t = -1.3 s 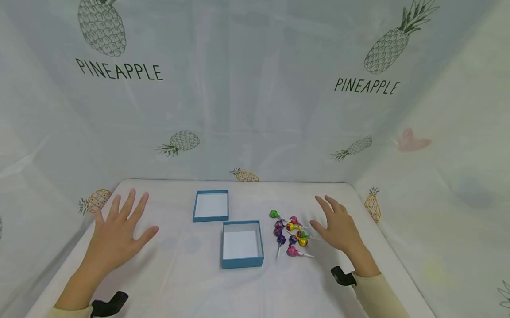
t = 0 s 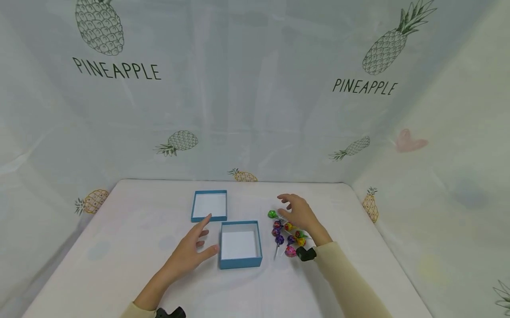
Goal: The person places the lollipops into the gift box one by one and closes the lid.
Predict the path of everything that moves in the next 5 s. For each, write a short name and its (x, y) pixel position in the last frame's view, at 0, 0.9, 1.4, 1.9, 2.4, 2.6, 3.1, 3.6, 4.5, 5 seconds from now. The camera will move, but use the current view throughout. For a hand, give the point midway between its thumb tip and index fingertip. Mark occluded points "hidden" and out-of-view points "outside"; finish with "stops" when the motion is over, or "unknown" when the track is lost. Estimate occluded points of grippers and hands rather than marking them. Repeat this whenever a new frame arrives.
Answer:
green lollipop: (273, 214) (272, 214) (270, 212) (268, 211) (258, 211) (251, 215) (237, 225) (231, 230) (228, 235) (228, 234)
left hand: (215, 233) (225, 244) stops
right hand: (280, 206) (273, 215) (272, 216) (269, 216) (258, 216) (251, 219) (236, 229) (229, 235) stops

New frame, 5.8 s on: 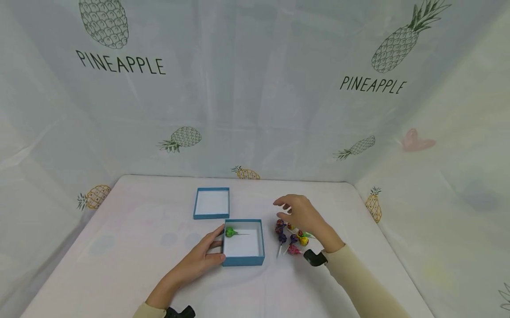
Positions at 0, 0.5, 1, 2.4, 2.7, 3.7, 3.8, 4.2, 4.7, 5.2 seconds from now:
pink lollipop: (295, 219) (295, 219) (295, 218) (297, 212) (294, 210) (263, 210) (260, 211) (247, 216) (240, 224) (233, 233)
right hand: (277, 214) (299, 214) (297, 222) (297, 216) (293, 214) (262, 214) (259, 215) (246, 220) (238, 227) (232, 237)

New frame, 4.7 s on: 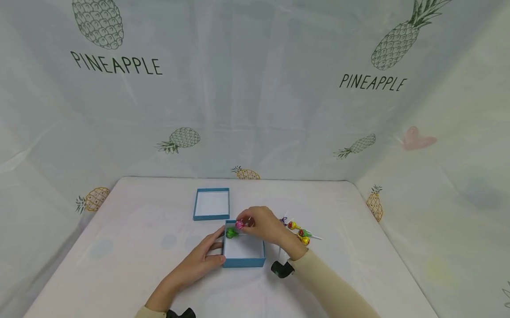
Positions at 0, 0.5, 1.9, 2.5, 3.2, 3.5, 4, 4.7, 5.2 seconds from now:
pink lollipop: (240, 225) (233, 234) (229, 241) stops
right hand: (238, 228) (231, 238) (229, 243) (233, 238) (275, 214) (282, 219) (282, 223) stops

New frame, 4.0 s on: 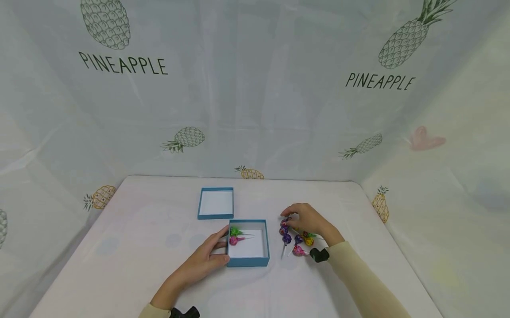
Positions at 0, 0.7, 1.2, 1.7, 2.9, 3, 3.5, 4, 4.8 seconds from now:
purple and red lollipop: (285, 223) (284, 223) (283, 220) (278, 212) (239, 230) (237, 232) (234, 240) (233, 243) (233, 247)
right hand: (286, 223) (286, 225) (285, 224) (278, 215) (239, 234) (237, 236) (234, 244) (232, 247) (231, 251)

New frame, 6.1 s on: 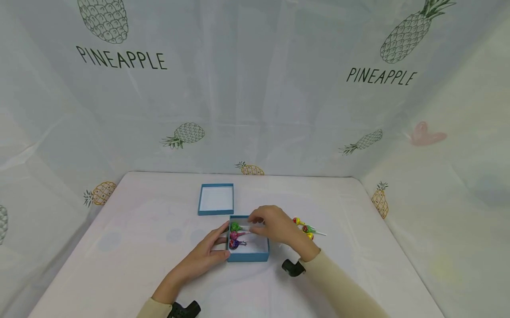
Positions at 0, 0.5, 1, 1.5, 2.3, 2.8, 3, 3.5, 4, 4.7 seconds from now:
yellow and red lollipop: (296, 221) (296, 221) (296, 221) (296, 221) (295, 213) (280, 212) (274, 215) (258, 225) (247, 231) (237, 242)
right hand: (249, 230) (281, 217) (296, 220) (298, 226) (295, 217) (280, 217) (275, 220) (258, 230) (245, 234) (237, 245)

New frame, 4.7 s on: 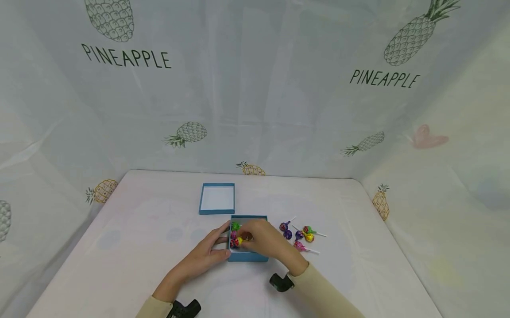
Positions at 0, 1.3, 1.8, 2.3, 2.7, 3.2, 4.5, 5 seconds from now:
yellow and red lollipop: (238, 241) (234, 250) stops
purple and red lollipop: (284, 226) (284, 226) (284, 226) (284, 226) (284, 226) (285, 226) (278, 217) (265, 216)
right hand: (238, 245) (235, 254) (242, 241) (270, 218) (285, 221) (285, 227) (279, 222) (264, 221)

